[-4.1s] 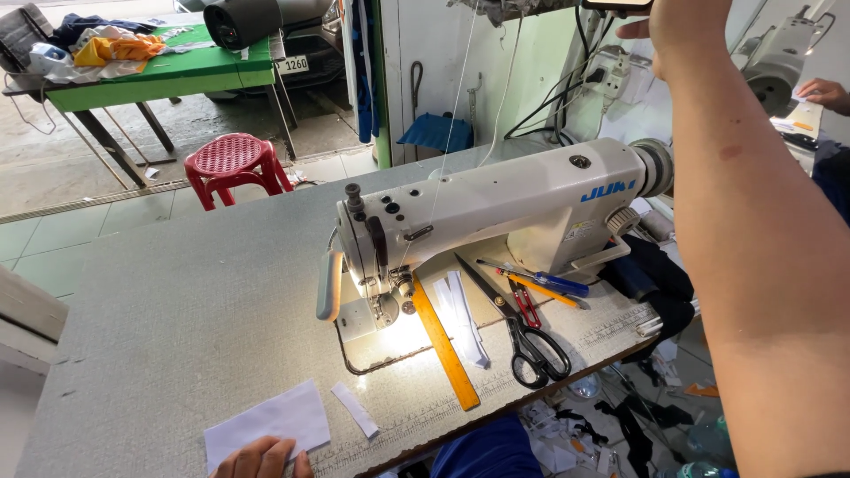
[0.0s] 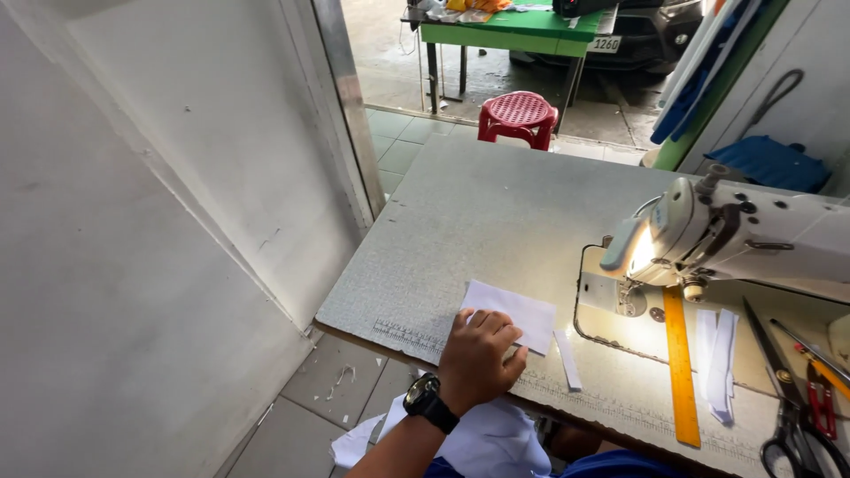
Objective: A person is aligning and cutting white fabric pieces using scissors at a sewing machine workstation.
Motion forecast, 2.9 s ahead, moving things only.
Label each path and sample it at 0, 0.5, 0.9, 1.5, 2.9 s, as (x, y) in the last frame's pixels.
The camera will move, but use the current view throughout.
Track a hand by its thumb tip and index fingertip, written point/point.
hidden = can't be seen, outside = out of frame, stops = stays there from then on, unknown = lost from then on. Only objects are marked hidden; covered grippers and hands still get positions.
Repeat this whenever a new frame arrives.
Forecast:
white rectangular fabric piece: (509, 316) (509, 316) (507, 315) (516, 325) (534, 332)
small white fabric strip: (567, 358) (567, 358) (566, 358) (594, 367) (594, 367)
bundle of white fabric strips: (717, 364) (717, 364) (717, 364) (735, 343) (589, 421)
left hand: (523, 351)/(517, 339) (523, 345)/(518, 332) (516, 346)/(516, 332) (517, 337)/(511, 335) (537, 442)/(545, 425)
right hand: outside/(753, 455) (731, 454)/(741, 434) (571, 370)/(572, 355) (703, 370)/(713, 362) (582, 461)/(589, 437)

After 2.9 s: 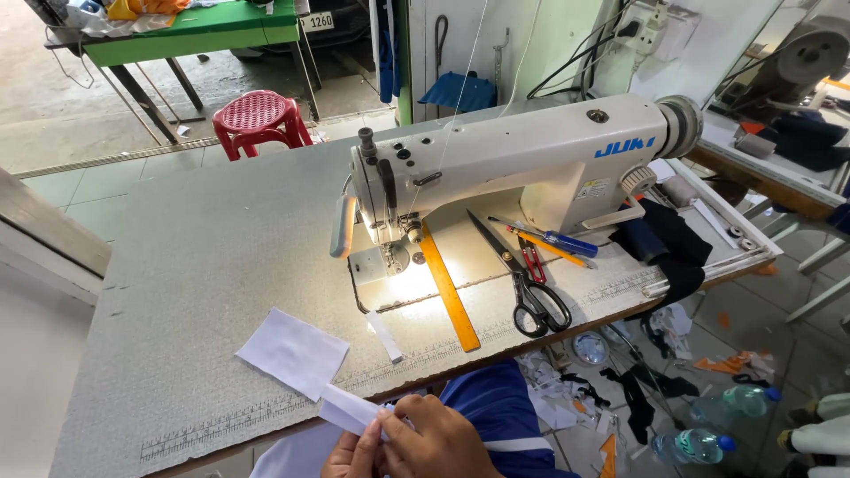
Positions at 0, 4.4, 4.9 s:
bundle of white fabric strips: (353, 412) (732, 217) (732, 217)
large white garment: (266, 459) (266, 459) (345, 472)
right hand: (387, 434)/(381, 411) (696, 290)/(674, 220) outside/(404, 456)

